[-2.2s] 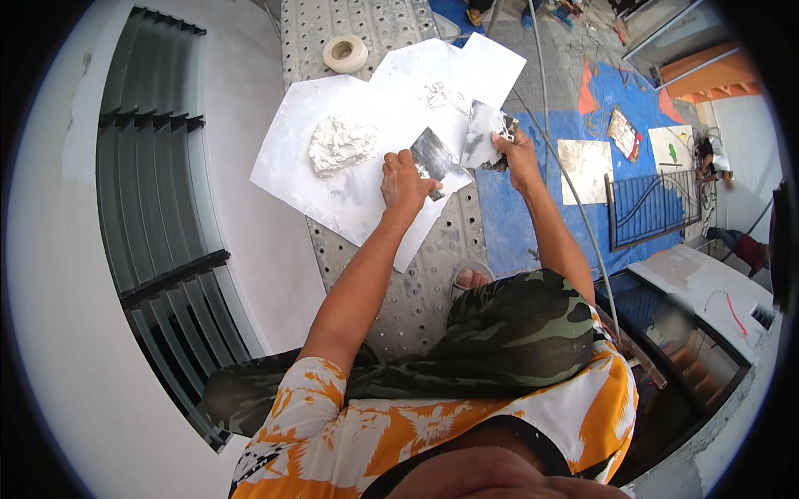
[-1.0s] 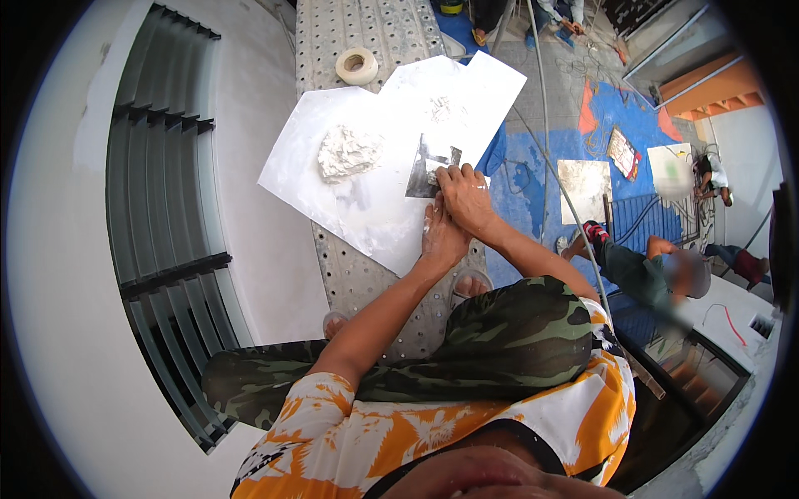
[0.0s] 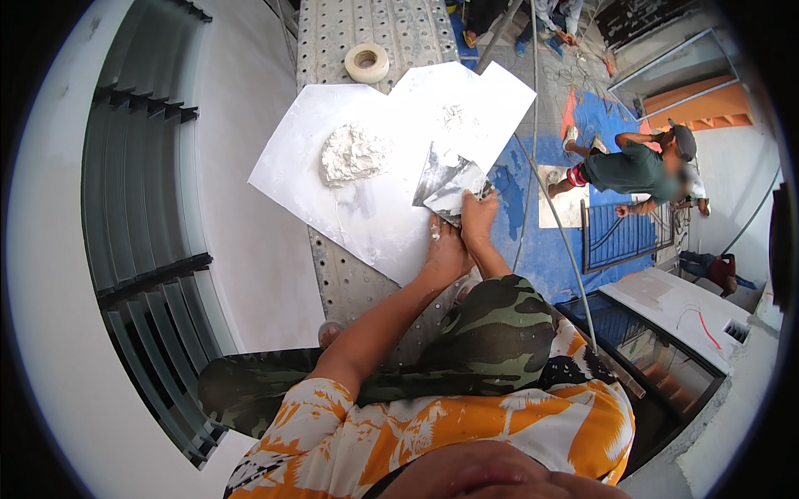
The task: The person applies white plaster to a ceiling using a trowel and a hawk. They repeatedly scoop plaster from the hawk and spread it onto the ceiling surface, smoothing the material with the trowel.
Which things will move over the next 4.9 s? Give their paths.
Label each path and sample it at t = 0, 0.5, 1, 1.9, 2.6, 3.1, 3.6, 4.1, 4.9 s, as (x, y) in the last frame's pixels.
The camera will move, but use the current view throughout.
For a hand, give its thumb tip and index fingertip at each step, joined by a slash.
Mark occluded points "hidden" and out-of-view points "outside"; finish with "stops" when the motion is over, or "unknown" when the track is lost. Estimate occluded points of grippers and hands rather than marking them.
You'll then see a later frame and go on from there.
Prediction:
dark metal scraper blade: (433, 176) (431, 172) (430, 175) (427, 193) (442, 173) (420, 172) (436, 178) (436, 189) (433, 187)
plaster-coated metal scraper blade: (457, 192) (458, 185) (457, 174) (437, 161) (490, 152) (488, 148) (454, 195) (446, 161) (442, 157)
left hand: (477, 250)/(463, 210) (480, 256)/(463, 214) (482, 257)/(467, 213) (479, 258)/(465, 214) (462, 209)/(437, 184) (400, 190)/(404, 189) (476, 244)/(467, 212) (486, 256)/(468, 214) (479, 255)/(469, 218)
right hand: (468, 176)/(479, 168) (467, 169)/(475, 162) (462, 167)/(474, 155) (446, 157)/(458, 153) (498, 151)/(501, 144) (495, 145)/(497, 141) (462, 190)/(470, 181) (457, 167)/(468, 155) (450, 155)/(464, 148)

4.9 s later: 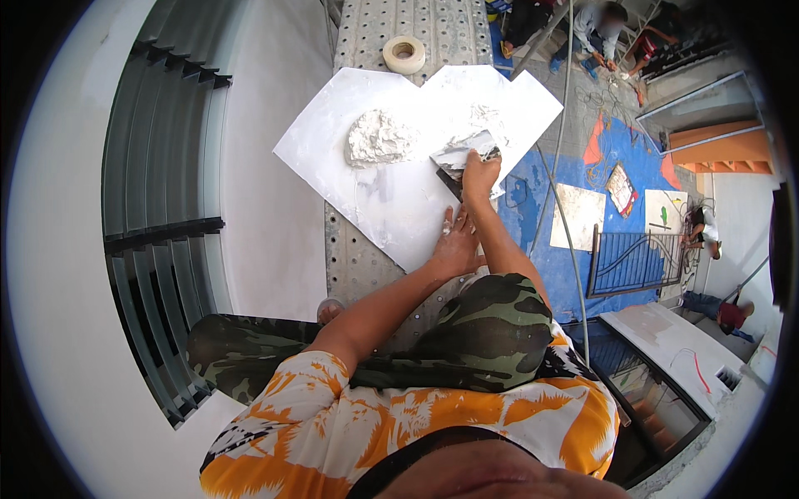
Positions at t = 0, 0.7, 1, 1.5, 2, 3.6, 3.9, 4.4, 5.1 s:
dark metal scraper blade: (452, 182) (470, 181) (477, 173) (481, 172) (455, 177) (455, 198) (455, 188) (460, 173) (468, 166)
plaster-coated metal scraper blade: (464, 155) (471, 135) (497, 128) (524, 136) (510, 141) (471, 173) (472, 176) (472, 180) (457, 188)
left hand: (488, 255)/(483, 218) (481, 238)/(481, 211) (473, 196)/(457, 167) (472, 193)/(474, 140) (436, 183)/(433, 190) (478, 264)/(469, 220) (476, 261)/(467, 217) stops
right hand: (472, 154)/(487, 149) (470, 127)/(477, 124) (498, 119)/(502, 120) (529, 134)/(530, 129) (517, 144)/(520, 138) (477, 176)/(482, 170) (483, 183)/(488, 175) (480, 184)/(486, 176) (466, 188)/(471, 180)

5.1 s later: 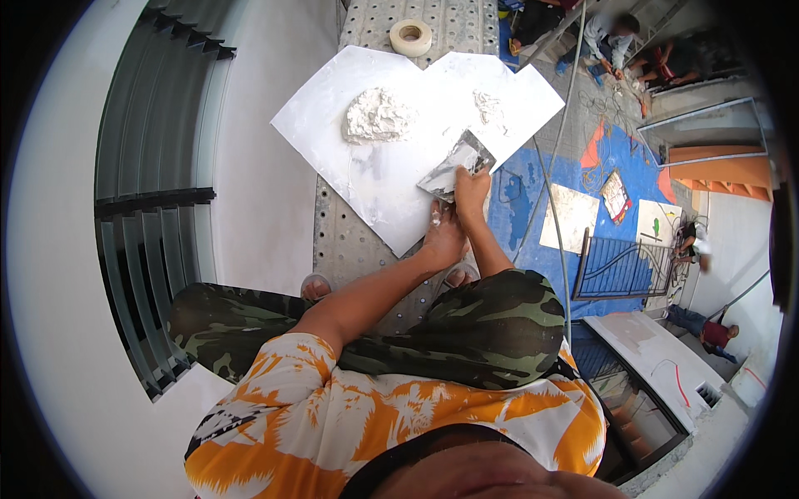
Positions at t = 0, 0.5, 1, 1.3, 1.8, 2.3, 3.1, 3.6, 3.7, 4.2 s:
dark metal scraper blade: (464, 152) (447, 176) (459, 167) (459, 164) (456, 165) (454, 157) (441, 172) stops
plaster-coated metal scraper blade: (452, 172) (457, 152) (466, 127) (495, 123) (523, 147) (516, 155) (497, 187) (469, 207) (455, 200) (452, 203)
left hand: (466, 243)/(463, 207) (466, 244)/(465, 202) (475, 201)/(480, 176) (465, 194)/(469, 172) (463, 204)/(464, 174) (465, 177)/(454, 167) (428, 195)/(418, 198) (415, 193)/(423, 174) (413, 189)/(421, 170) (396, 180)/(407, 148)
right hand: (460, 173)/(466, 166) (468, 151)/(473, 148) (471, 124)/(478, 118) (498, 117)/(503, 116) (533, 144)/(533, 139) (524, 157)/(523, 151) (502, 189)/(504, 182) (468, 196)/(476, 184) (466, 195)/(475, 180) (457, 198)/(460, 191)

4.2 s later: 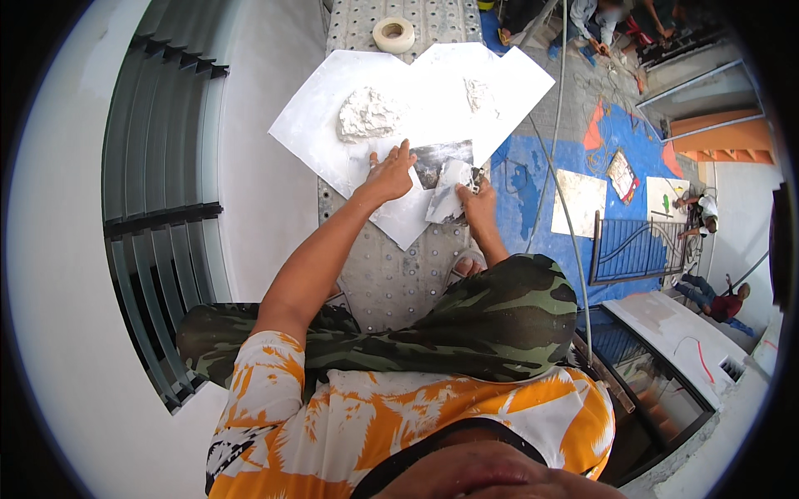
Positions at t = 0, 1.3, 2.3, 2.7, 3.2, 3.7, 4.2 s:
dark metal scraper blade: (438, 161) (457, 127) (528, 163) (511, 170) (481, 118) (496, 136) (495, 120)
plaster-coated metal scraper blade: (453, 192) (477, 155) (455, 160) (434, 122) (415, 115) (424, 137) (436, 159)
left hand: (395, 174)/(403, 143) (447, 131)/(441, 131) (464, 176)/(469, 179) (444, 142)/(439, 157) (412, 131)/(405, 148) (419, 156)/(417, 169) (419, 170)/(417, 183)
right hand: (457, 186)/(460, 180) (481, 161)/(485, 155) (535, 167)/(536, 157) (511, 168)/(510, 159) (481, 117)/(484, 107) (500, 135)/(498, 127) (498, 120)/(502, 110)

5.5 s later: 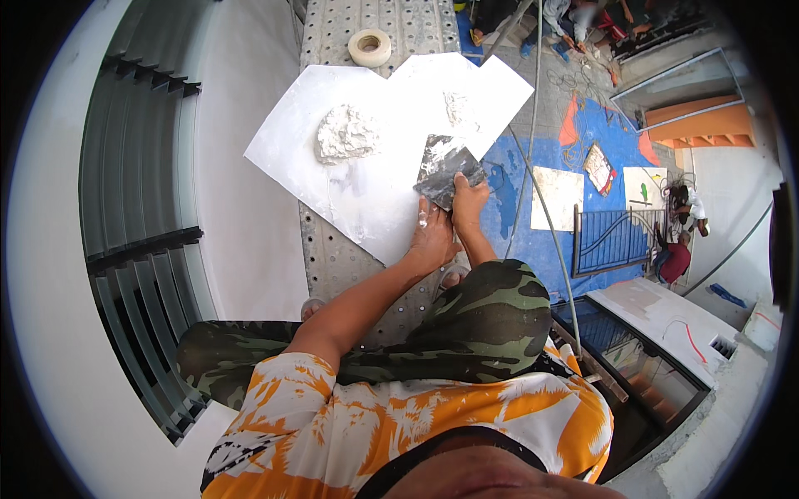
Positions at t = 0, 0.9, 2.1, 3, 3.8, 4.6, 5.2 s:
dark metal scraper blade: (451, 178) (447, 162) (455, 154) (462, 148) (449, 171) (445, 158) (478, 135)
left hand: (460, 245)/(448, 207) (462, 243)/(449, 201) (459, 243)/(448, 200) (457, 241)/(445, 197) (451, 242)/(444, 199) (455, 241)/(443, 196) (441, 207)/(439, 180)
right hand: (458, 173)/(463, 167) (459, 161)/(461, 155) (460, 154)/(461, 156) (472, 148)/(475, 146) (460, 166)/(463, 161) (461, 145)/(463, 145) (486, 132)/(487, 132)

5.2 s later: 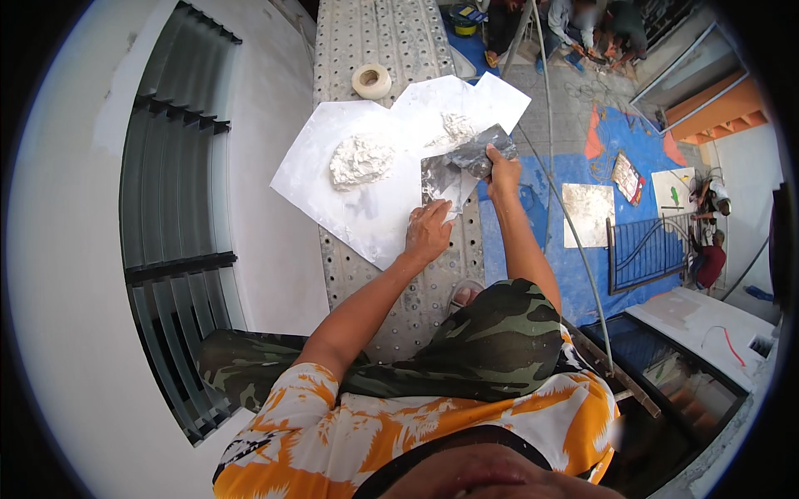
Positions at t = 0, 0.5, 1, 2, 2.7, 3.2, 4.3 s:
dark metal scraper blade: (481, 152) (482, 166) (488, 186) (456, 190) (452, 172) (448, 168) (454, 200)
left hand: (450, 225)/(446, 199) (435, 187)/(428, 155) (434, 211)/(432, 208) (473, 252)/(456, 215) (472, 251)/(458, 213) (473, 248)/(458, 211) (464, 244)/(456, 213)
right hand: (487, 148)/(490, 148) (487, 163)/(487, 157) (499, 181)/(497, 180) (468, 176)/(472, 170) (457, 170)/(464, 161) (457, 165)/(461, 155) (464, 198)/(463, 194)

